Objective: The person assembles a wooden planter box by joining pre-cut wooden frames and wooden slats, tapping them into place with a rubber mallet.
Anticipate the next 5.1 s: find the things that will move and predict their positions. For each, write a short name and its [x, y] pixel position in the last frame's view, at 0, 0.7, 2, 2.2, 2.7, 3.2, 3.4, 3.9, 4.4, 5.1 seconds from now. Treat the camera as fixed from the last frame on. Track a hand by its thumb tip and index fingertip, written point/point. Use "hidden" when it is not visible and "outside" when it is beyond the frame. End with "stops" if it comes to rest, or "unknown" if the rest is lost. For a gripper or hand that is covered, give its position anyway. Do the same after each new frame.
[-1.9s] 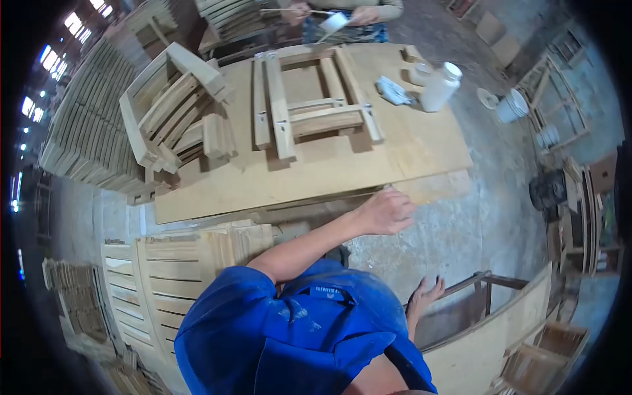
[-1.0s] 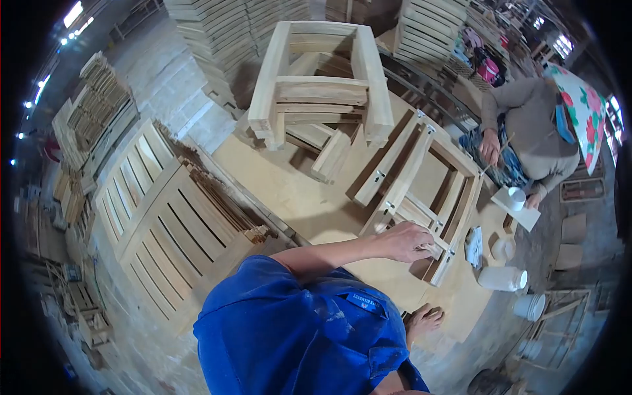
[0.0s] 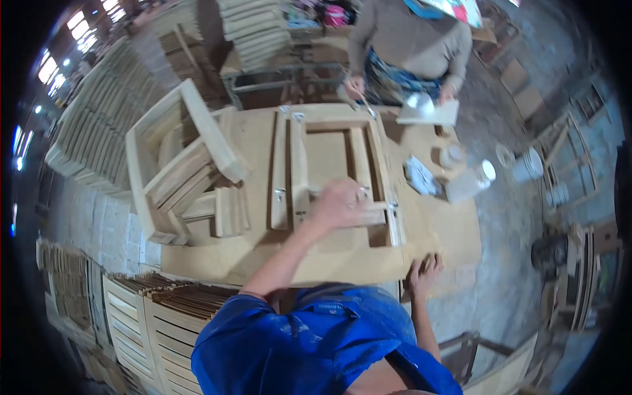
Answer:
wooden side frame: [341, 173] [341, 173] [341, 173] [341, 173] [341, 173] [341, 173] [341, 173] [340, 175] [339, 176] [364, 213]
wooden side frame: [318, 168] [318, 168] [318, 168] [318, 168] [318, 168] [318, 168] [318, 168] [321, 166] [319, 167] [333, 160]
left hand: [365, 204]/[359, 190] [287, 147]/[275, 142] stops
right hand: [417, 261]/[431, 254] [416, 260]/[432, 253] [417, 260]/[431, 253] [418, 260]/[431, 253] [417, 260]/[431, 253] [417, 261]/[430, 253] [417, 260]/[430, 253] [388, 224]/[398, 212] [382, 231]/[401, 209] [380, 286]/[406, 260]

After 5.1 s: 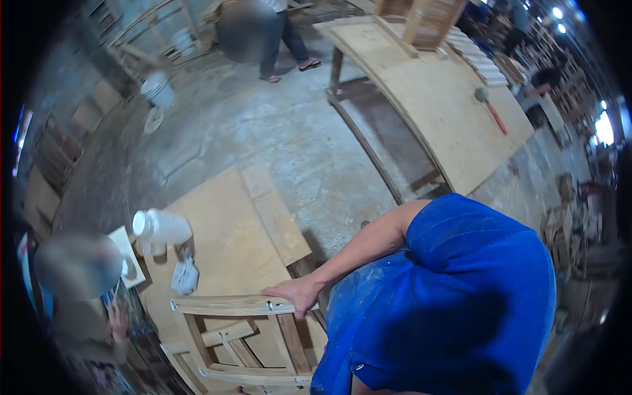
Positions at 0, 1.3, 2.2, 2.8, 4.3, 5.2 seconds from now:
wooden side frame: [242, 341] [470, 121] [481, 120] stops
wooden side frame: [217, 360] [367, 146] [455, 139] stops
slatted wooden panel: outside outside outside [454, 382] [533, 79] [469, 59]
left hand: [235, 373]/[235, 379] [342, 163]/[325, 156] [453, 148]/[430, 140] [510, 309]/[504, 333] [531, 53]/[537, 41] [457, 34]/[448, 35]
right hand: [298, 315]/[262, 293] [505, 146]/[506, 139] [510, 141]/[512, 136] [481, 94]/[476, 85] [523, 66]/[517, 68] [478, 49]/[472, 55]

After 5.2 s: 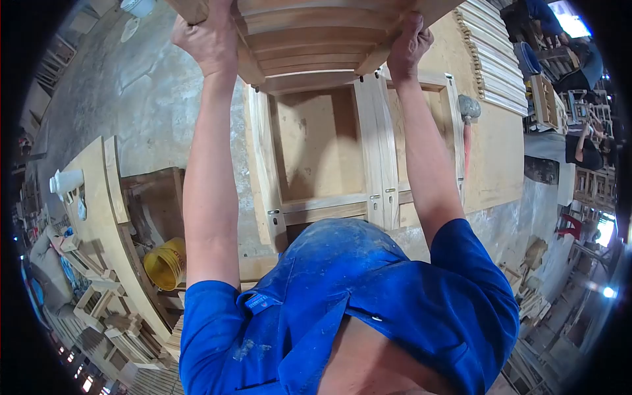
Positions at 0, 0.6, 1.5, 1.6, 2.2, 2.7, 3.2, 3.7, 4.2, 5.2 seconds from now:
slatted wooden panel: [311, 35] [304, 33] [311, 10] [310, 9] [308, 18] [302, 29] stops
rubber mallet with red handle: [468, 128] [468, 128] hidden hidden [487, 152] [421, 168] stops
curved wooden slat: hidden hidden hidden hidden hidden hidden [511, 195] [518, 209] [514, 218] [161, 75]
curved wooden slat: hidden hidden hidden hidden hidden hidden hidden [534, 223] [519, 234] [530, 219]
left hand: outside outside outside outside outside/[226, 1] [231, 169]/[211, 161] [394, 160]/[380, 147] [489, 196]/[485, 189] [499, 223]/[492, 223] [248, 85]/[234, 84]
right hand: [414, 12]/[397, 23] [473, 112]/[484, 125] unknown

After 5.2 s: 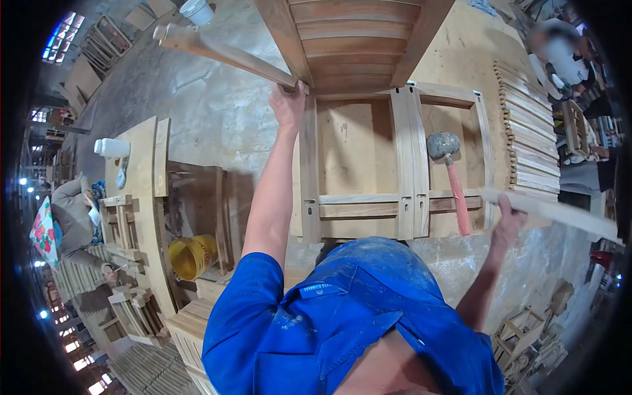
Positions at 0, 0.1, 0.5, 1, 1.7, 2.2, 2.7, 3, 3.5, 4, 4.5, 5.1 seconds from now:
slatted wooden panel: [188, 360] [188, 360] [188, 360] [188, 360] [188, 360] [188, 360] outside outside outside outside [394, 211] [371, 192]
curved wooden slat: [232, 57] [245, 44] [284, 37] [281, 37] [282, 67] stops
curved wooden slat: [553, 212] [546, 184] [477, 54] [435, 42] [414, 53] stops
left hand: [301, 82]/[289, 80] [302, 82]/[291, 79] [307, 84]/[300, 77] [310, 82]/[304, 70] [265, 192]/[252, 185] [273, 372]/[252, 378] outside outside outside outside [244, 281]/[224, 238] [270, 216]/[256, 197]
right hand: [504, 198]/[511, 193] [487, 167]/[491, 165] [404, 86]/[414, 92] [396, 83]/[404, 87] [407, 180]/[413, 174] [342, 238]/[340, 230] [330, 336]/[332, 330] [300, 371]/[298, 363] [309, 366]/[308, 358] outside [488, 253]/[473, 238] [469, 199]/[457, 183]

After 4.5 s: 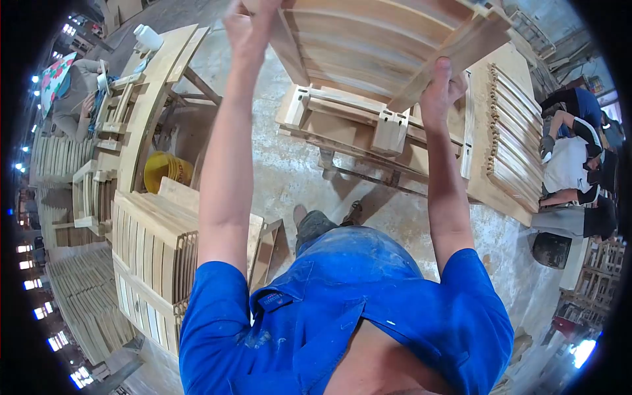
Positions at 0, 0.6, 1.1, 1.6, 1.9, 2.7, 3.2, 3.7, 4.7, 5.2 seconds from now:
slatted wooden panel: [370, 44] [354, 43] [353, 31] [361, 26] [362, 26] [345, 39] [355, 45] stops
rubber mallet with red handle: [440, 111] [440, 111] [440, 111] [512, 124] hidden outside [464, 136] [430, 125] stops
curved wooden slat: hidden hidden hidden hidden hidden hidden hidden hidden [500, 205] [517, 157]
curved wooden slat: hidden hidden hidden hidden hidden hidden hidden hidden [505, 232] [528, 245]
left hand: outside outside outside outside outside outside [281, 64]/[259, 52] [386, 162]/[379, 131] [504, 198]/[500, 194] [519, 165]/[509, 156]
right hand: [444, 58]/[433, 65] [432, 55]/[425, 57] [423, 112]/[440, 101] [489, 124]/[509, 113] unknown

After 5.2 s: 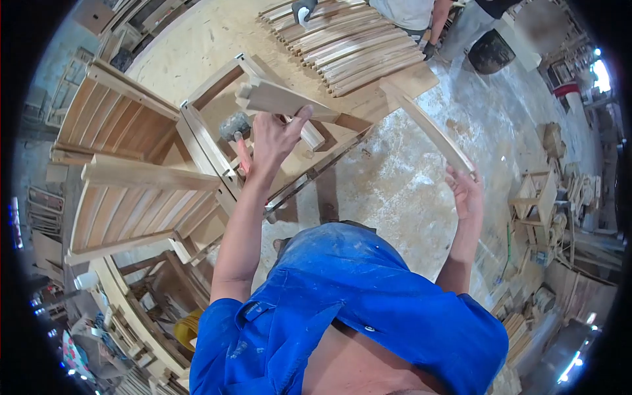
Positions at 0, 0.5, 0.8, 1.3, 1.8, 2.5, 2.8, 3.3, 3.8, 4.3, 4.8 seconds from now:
wooden side frame: [247, 118] [247, 118] [247, 118] [247, 118] [247, 118] [247, 118] [241, 119] [241, 102] [112, 138] [82, 185] [111, 176]
rubber mallet with red handle: [241, 146] [241, 146] [241, 146] [241, 146] [241, 146] [233, 151] [286, 108] [324, 100] [271, 124] stops
curved wooden slat: [296, 106] [120, 293] [112, 304] [107, 265] [110, 256] [121, 252] [121, 252] [121, 252] hidden hidden hidden
curved wooden slat: [433, 130] [416, 79] [398, 69] [197, 186] [155, 196] [144, 183] [144, 183] [144, 183] [144, 183] [144, 183] hidden
left hand: [308, 109]/[295, 110] [126, 275]/[137, 274] [105, 300]/[115, 295] [113, 255]/[115, 255] [114, 246]/[113, 247] [172, 262]/[143, 273] [278, 151]/[256, 131] [273, 115]/[250, 104] [60, 228]/[68, 172] [45, 263]/[60, 246] unknown
right hand: [460, 170]/[464, 154] [425, 70]/[434, 71] [395, 60]/[404, 62] [197, 170]/[209, 159] [158, 189]/[164, 179] [239, 190]/[243, 167] [316, 151]/[312, 121] [343, 139]/[348, 119] [231, 44]/[208, 70] [62, 105]/[79, 95] [106, 71]/[117, 55]

